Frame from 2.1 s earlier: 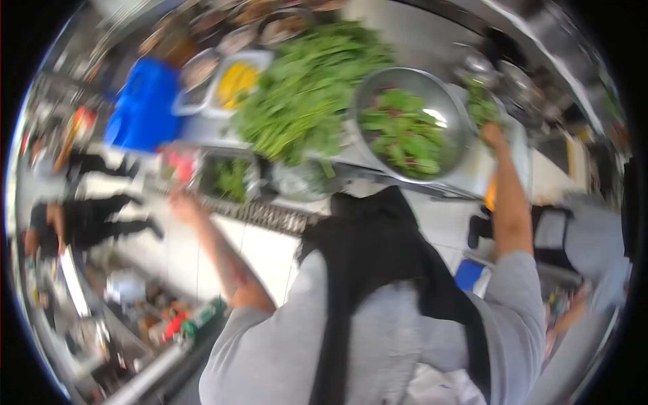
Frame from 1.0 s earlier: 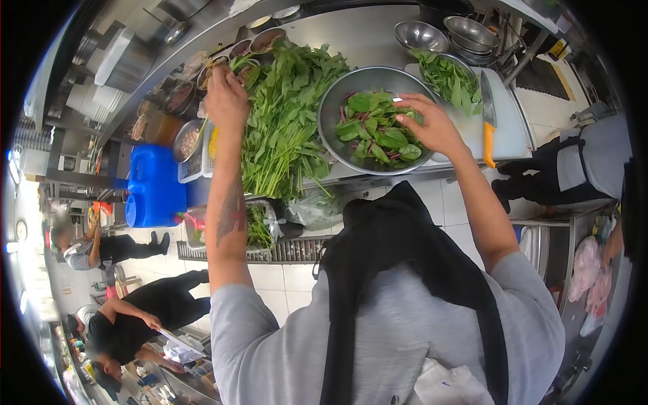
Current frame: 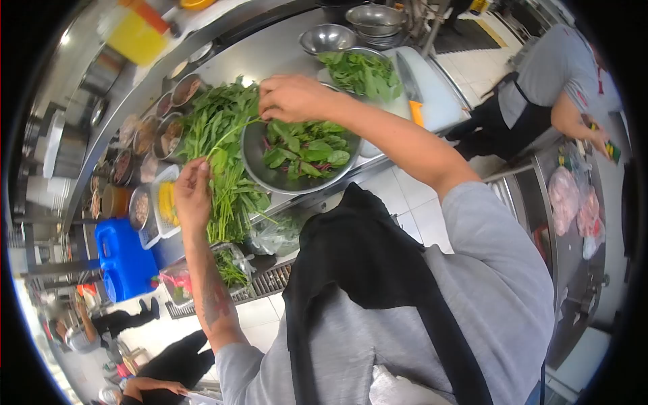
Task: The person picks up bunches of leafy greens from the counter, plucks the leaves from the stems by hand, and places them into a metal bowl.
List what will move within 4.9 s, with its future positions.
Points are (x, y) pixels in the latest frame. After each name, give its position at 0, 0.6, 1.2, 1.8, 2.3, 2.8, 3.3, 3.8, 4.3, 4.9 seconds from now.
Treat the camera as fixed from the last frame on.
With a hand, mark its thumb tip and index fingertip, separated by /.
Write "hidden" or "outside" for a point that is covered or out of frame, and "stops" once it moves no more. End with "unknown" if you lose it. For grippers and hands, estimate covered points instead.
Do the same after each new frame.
leafy green stem: (235, 130) (303, 120) (247, 145) (154, 247) hidden hidden hidden hidden hidden hidden
leafy green stem: hidden hidden hidden hidden hidden (187, 153) (185, 72) (266, 89) (265, 97) (248, 132)
left hand: (204, 165)/(208, 160) (279, 155)/(277, 150) (234, 162)/(233, 159) (165, 260)/(160, 252) (168, 222)/(166, 221) (191, 161)/(188, 163) (175, 92)/(170, 93) (222, 150)/(220, 144) (221, 163)/(220, 157) (225, 186)/(223, 179)
right hand: (268, 114)/(264, 109) (352, 46)/(355, 46) (264, 131)/(263, 127) (367, 40)/(373, 38) (343, 83)/(341, 76) (367, 94)/(362, 89) (329, 100)/(323, 96) (339, 58)/(329, 55) (317, 90)/(311, 90) (351, 44)/(354, 44)

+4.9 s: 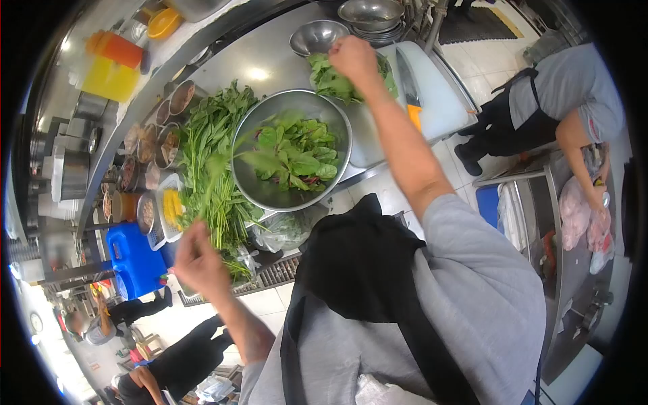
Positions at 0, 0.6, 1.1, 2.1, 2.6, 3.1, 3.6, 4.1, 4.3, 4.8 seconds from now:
leafy green stem: (218, 172) (217, 290) hidden hidden hidden hidden hidden hidden hidden hidden
leafy green stem: hidden hidden hidden (234, 108) (255, 119) (292, 122) (254, 108) (288, 97) (294, 125) (263, 146)
left hand: (200, 227)/(199, 220) (217, 297)/(216, 295) (182, 222)/(181, 219) (199, 153)/(198, 149) (222, 155)/(223, 149) (285, 146)/(285, 145) (227, 162)/(228, 155) (250, 167)/(252, 163) (264, 176)/(263, 173) (248, 176)/(251, 174)
right hand: (332, 53)/(336, 52) (378, 47)/(382, 43) (315, 92)/(316, 81) (287, 84)/(282, 79) (291, 97)/(283, 95) (308, 99)/(309, 94) (345, 39)/(347, 39) (343, 93)/(343, 78) (345, 87)/(343, 76) (286, 127)/(278, 118)

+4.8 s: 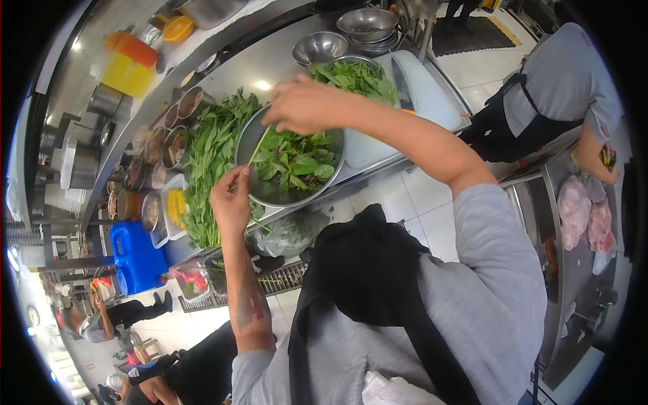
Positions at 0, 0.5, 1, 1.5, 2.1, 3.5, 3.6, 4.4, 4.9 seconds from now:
leafy green stem: (259, 144) (244, 192) (202, 317) (246, 277) (243, 275) hidden hidden hidden hidden
left hand: (245, 171)/(248, 170) (240, 213)/(242, 205) (212, 310)/(210, 310) (266, 281)/(260, 278) (254, 279)/(238, 271) (177, 245)/(177, 243) (181, 210)/(182, 207) (177, 161)/(175, 159) (186, 178)/(187, 175)
right hand: (280, 126)/(273, 118) (334, 51)/(338, 51) (346, 83)/(349, 72) (279, 83)/(285, 70) (217, 133)/(220, 123) (236, 165)/(233, 158) (258, 161)/(254, 154) (339, 135)/(332, 124) (304, 89)/(285, 85)

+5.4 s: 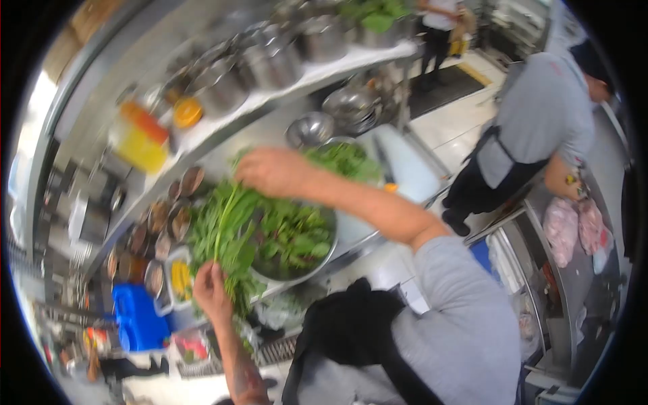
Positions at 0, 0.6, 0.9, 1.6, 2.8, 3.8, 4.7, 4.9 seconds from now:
leafy green stem: (225, 218) (261, 210) (225, 230) (227, 254) (169, 354) hidden hidden hidden
leafy green stem: hidden hidden hidden hidden hidden (197, 236) (224, 232) (225, 232)
left hand: (214, 266)/(214, 261) (246, 248)/(243, 245) (216, 266)/(215, 263) (220, 276)/(216, 271) (184, 360)/(183, 359) (201, 240)/(201, 240) (214, 248)/(211, 244) (214, 252)/(211, 248)
right hand: (249, 185)/(245, 180) (283, 171)/(284, 168) (328, 131)/(329, 126) (249, 228)/(249, 221) (333, 123)/(328, 120) (321, 178)/(321, 165) (248, 219)/(241, 214) (245, 217)/(242, 212)

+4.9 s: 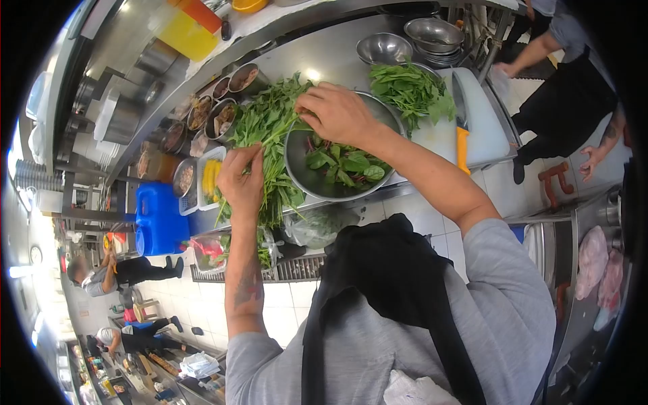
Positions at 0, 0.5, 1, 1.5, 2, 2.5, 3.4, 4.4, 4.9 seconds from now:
leafy green stem: (278, 130) (297, 115) (291, 130) (261, 128) (296, 119) (282, 149) (208, 260) hidden hidden
leafy green stem: hidden hidden hidden hidden hidden hidden hidden (239, 157) (219, 112)
bunch of plucked green leaves: hidden hidden (324, 138) (380, 152) hidden hidden hidden hidden hidden
left hand: (260, 150)/(258, 145) (275, 142)/(273, 138) (283, 143)/(282, 140) (254, 149)/(253, 146) (286, 136)/(285, 133) (278, 153)/(277, 149) (190, 283)/(188, 285) (246, 158)/(242, 159) (220, 129)/(216, 128)
right hand: (306, 116)/(303, 110) (327, 121)/(324, 115) (319, 122)/(319, 119) (353, 108)/(353, 111) (327, 87)/(319, 81) (290, 150)/(292, 151) (415, 88)/(413, 74) (307, 141)/(301, 129) (343, 147)/(336, 135)

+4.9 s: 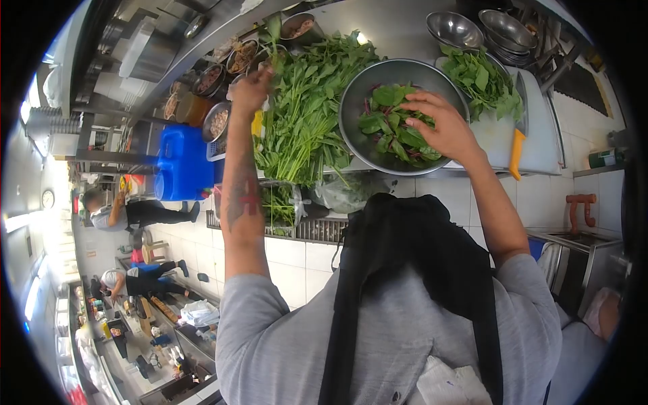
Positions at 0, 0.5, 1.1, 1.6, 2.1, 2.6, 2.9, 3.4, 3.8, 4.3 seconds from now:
leafy green stem: (269, 56) (292, 115) (300, 71) (381, 102) (252, 129) (243, 213) hidden hidden hidden hidden
leafy green stem: hidden hidden hidden hidden hidden hidden hidden (285, 112) (257, 55) (297, 116)
left hand: (269, 73)/(263, 72) (298, 124)/(294, 125) (260, 124)/(261, 118) (360, 146)/(360, 143) (248, 186)/(250, 179) (228, 227)/(230, 227) (240, 189)/(236, 189) (291, 119)/(285, 118) (274, 80)/(262, 75) (307, 127)/(300, 129)
right hand: (413, 121)/(407, 106) (434, 123)/(423, 115) (358, 46)/(354, 43) (403, 52)/(399, 53) (498, 61)/(502, 57) (479, 55)/(482, 48) (453, 38)/(456, 28) (420, 85)/(418, 71) (442, 93)/(439, 81) (445, 110)/(440, 99)

